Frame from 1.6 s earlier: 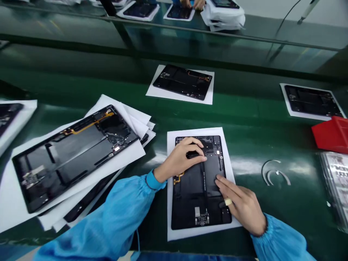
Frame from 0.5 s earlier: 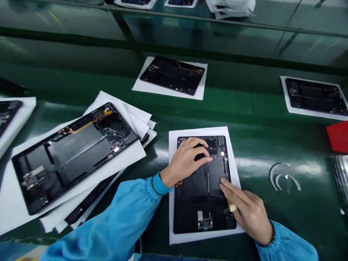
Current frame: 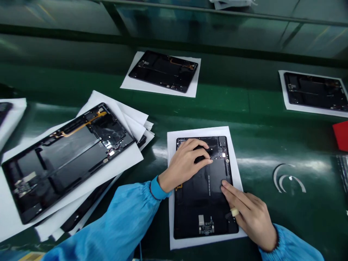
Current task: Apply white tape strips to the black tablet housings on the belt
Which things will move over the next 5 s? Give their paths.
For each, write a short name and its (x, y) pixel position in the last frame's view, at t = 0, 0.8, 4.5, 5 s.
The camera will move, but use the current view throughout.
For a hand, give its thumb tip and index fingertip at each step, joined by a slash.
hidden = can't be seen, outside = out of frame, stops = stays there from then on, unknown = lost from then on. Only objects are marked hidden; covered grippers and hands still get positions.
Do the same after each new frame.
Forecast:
black tweezers with cream grip: (234, 212) (219, 203) hidden hidden
left hand: (210, 159)/(208, 161) (211, 157)/(213, 147) (192, 117)/(193, 113) (185, 132)/(186, 125)
right hand: (237, 202)/(220, 189) (228, 192)/(207, 175) unknown

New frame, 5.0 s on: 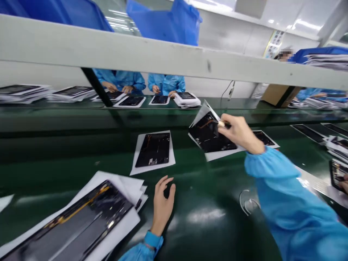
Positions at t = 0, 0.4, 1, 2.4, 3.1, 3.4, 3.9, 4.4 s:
black tablet housing on white sheet: (212, 134) outside (193, 244) (195, 241) stops
black tweezers with cream grip: (222, 125) (213, 177) (216, 178) (231, 212) stops
left hand: (172, 185)/(172, 180) (144, 229)/(150, 219) (186, 217)/(189, 207) (203, 207)/(205, 210) stops
right hand: (220, 130)/(222, 129) (205, 196)/(223, 179) (205, 182)/(205, 188) (219, 212)/(219, 212) (219, 210)/(219, 210) (219, 211)/(218, 211) stops

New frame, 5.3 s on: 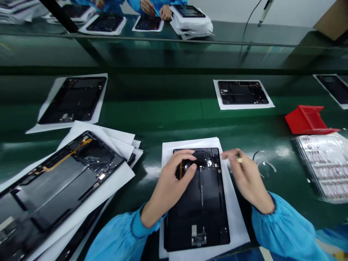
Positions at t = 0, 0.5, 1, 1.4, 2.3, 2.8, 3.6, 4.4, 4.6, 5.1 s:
black tweezers with cream grip: (239, 159) (222, 215) outside outside (217, 236) (212, 245) (214, 214) (275, 167) (275, 172) (208, 186)
white tape backing strip: hidden hidden (205, 227) (213, 225) (209, 214) (208, 230) (206, 211) (258, 160) hidden hidden
left hand: (193, 166)/(195, 162) (202, 244)/(215, 238) (206, 241)/(209, 243) (214, 256)/(227, 246) unknown
right hand: (229, 158)/(221, 161) (218, 207)/(209, 208) outside/(211, 247) outside/(219, 235) (229, 222)/(212, 214) (216, 223)/(203, 219) (226, 205)/(212, 201) (273, 167)/(270, 163) (264, 172)/(263, 169) (198, 189)/(196, 178)

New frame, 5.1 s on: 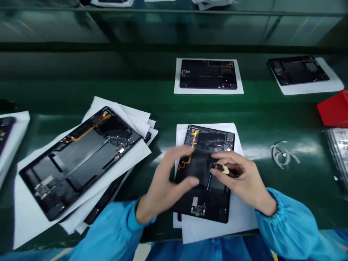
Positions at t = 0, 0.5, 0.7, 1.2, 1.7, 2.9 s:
black tweezers with cream grip: (225, 170) (221, 157) (220, 156) (218, 155) stops
left hand: (199, 182)/(196, 154) (202, 229)/(206, 205) (202, 224)/(206, 206) stops
right hand: (214, 172)/(212, 160) (212, 157)/(211, 158) (214, 156)/(212, 158) stops

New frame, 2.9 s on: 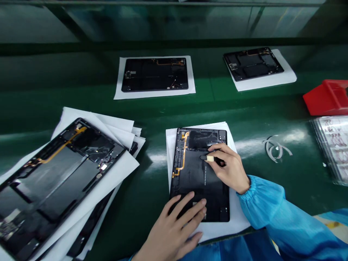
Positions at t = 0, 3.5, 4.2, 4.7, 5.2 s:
black tablet housing on white sheet: (200, 174) (122, 49) (92, 71) stops
black tablet housing on white sheet: (155, 75) hidden (61, 185) stops
black tablet housing on white sheet: (253, 64) (253, 64) (207, 54) outside (244, 244)
black tweezers with cream grip: (211, 159) hidden hidden outside (303, 70)
right hand: (210, 158)/(205, 159) (156, 50)/(162, 51) (233, 50)/(237, 46) outside unknown

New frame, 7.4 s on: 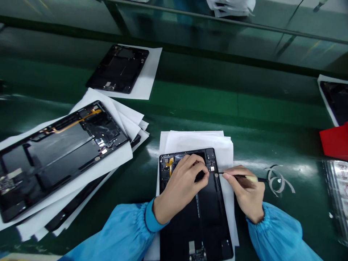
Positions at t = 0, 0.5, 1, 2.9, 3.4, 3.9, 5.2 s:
black tweezers with cream grip: (247, 178) (240, 179) (245, 176) outside (288, 219) (317, 226) (219, 239)
white tape backing strip: hidden hidden hidden (206, 246) (252, 191) hidden hidden
left hand: (205, 171)/(207, 175) (204, 172)/(207, 175) (205, 172)/(206, 177) outside unknown
right hand: (224, 174)/(225, 178) (220, 175)/(219, 177) (224, 173)/(224, 176) outside/(213, 259) (275, 201)/(267, 197) (309, 218)/(309, 199) (222, 225)/(205, 213)

